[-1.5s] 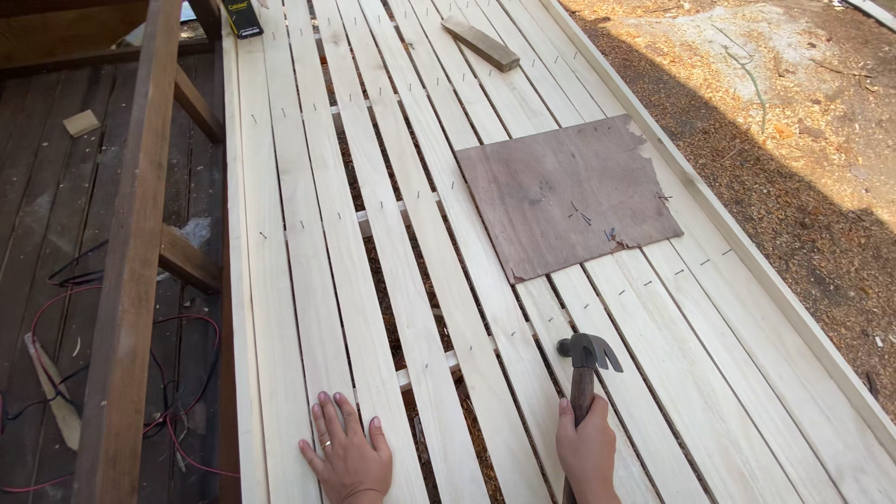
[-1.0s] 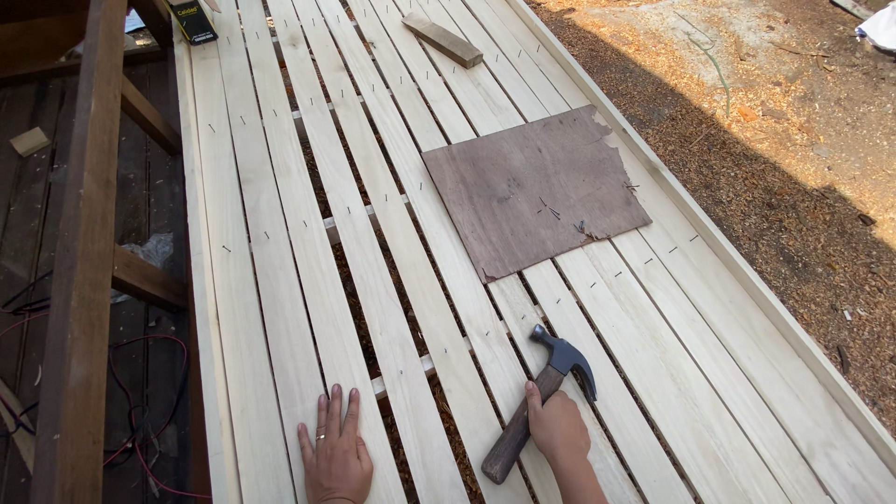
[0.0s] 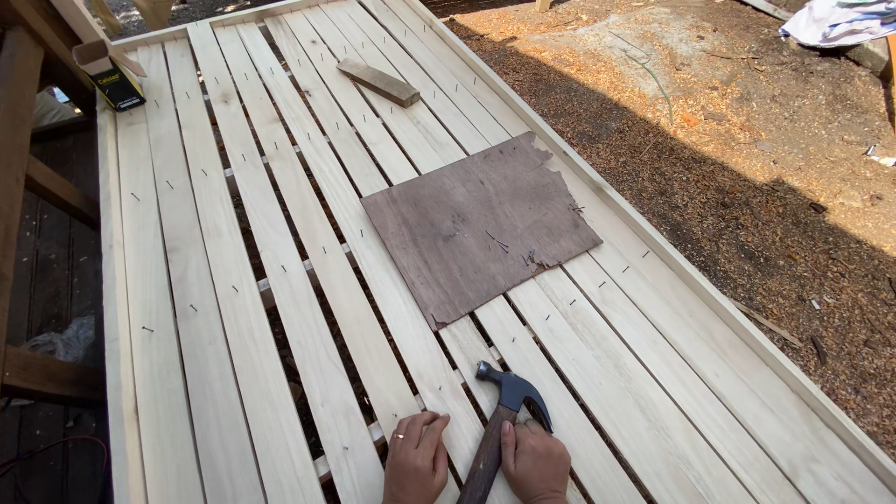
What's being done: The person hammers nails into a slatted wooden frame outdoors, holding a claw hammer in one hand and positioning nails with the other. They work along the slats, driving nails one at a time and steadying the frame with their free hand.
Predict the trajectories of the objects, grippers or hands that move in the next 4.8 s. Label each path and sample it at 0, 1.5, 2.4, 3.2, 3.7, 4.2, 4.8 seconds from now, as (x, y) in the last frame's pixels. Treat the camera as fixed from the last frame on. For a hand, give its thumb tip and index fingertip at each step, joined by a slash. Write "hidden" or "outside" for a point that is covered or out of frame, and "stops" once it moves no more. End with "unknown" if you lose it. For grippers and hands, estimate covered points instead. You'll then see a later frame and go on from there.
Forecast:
claw hammer: (501, 420) (502, 420) (506, 417) (516, 407) (507, 410) (393, 486) (395, 494)
brown plywood sheet: (480, 228) (365, 296) (340, 308) stops
small metal nail: hidden hidden (350, 337) (283, 493) hidden hidden hidden
left hand: (438, 434)/(444, 411) (268, 344)/(257, 356) (340, 345)/(356, 337) (284, 495)/(282, 490) (310, 475)/(307, 450) (314, 461)/(311, 443) (314, 449)/(312, 449)
right hand: (502, 415)/(510, 437) (506, 423)/(515, 446) (511, 421)/(518, 446) (520, 400)/(528, 422) (489, 421)/(516, 421) (380, 503)/(405, 481) outside/(406, 491)

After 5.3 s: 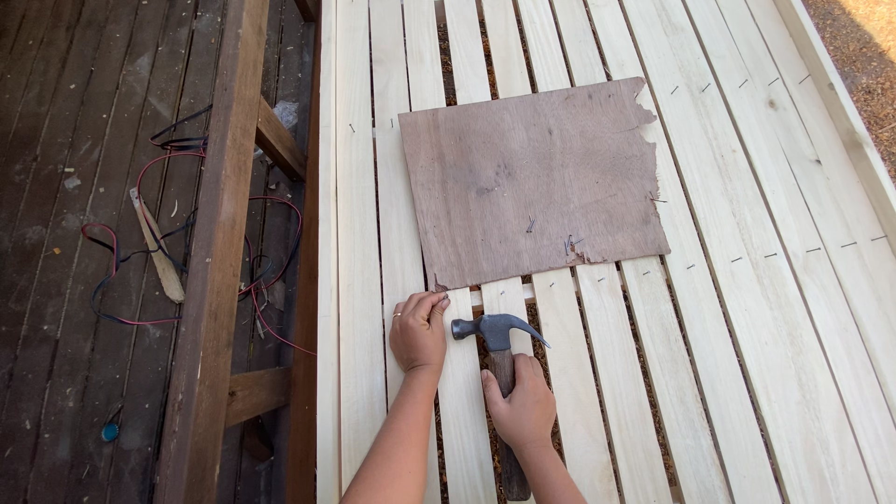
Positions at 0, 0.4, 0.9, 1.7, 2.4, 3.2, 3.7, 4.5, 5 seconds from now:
claw hammer: (501, 370) (501, 370) (501, 370) (485, 332) (506, 352) (508, 343) (496, 333) (523, 335) (581, 347)
left hand: (445, 299)/(442, 298) (445, 300)/(442, 298) (447, 300)/(443, 300) (451, 304)/(446, 306) (453, 300)/(445, 298) (445, 322)/(409, 295) (448, 322)/(412, 294) (446, 325)/(411, 298) (436, 326)/(407, 297)
right hand: (486, 374)/(511, 368) (486, 374)/(511, 370) (486, 374)/(511, 370) (475, 347)/(496, 335) (495, 369)/(518, 359) (493, 355)/(516, 334) (482, 341)/(502, 320) (507, 342)/(525, 338) (562, 355)/(583, 353)

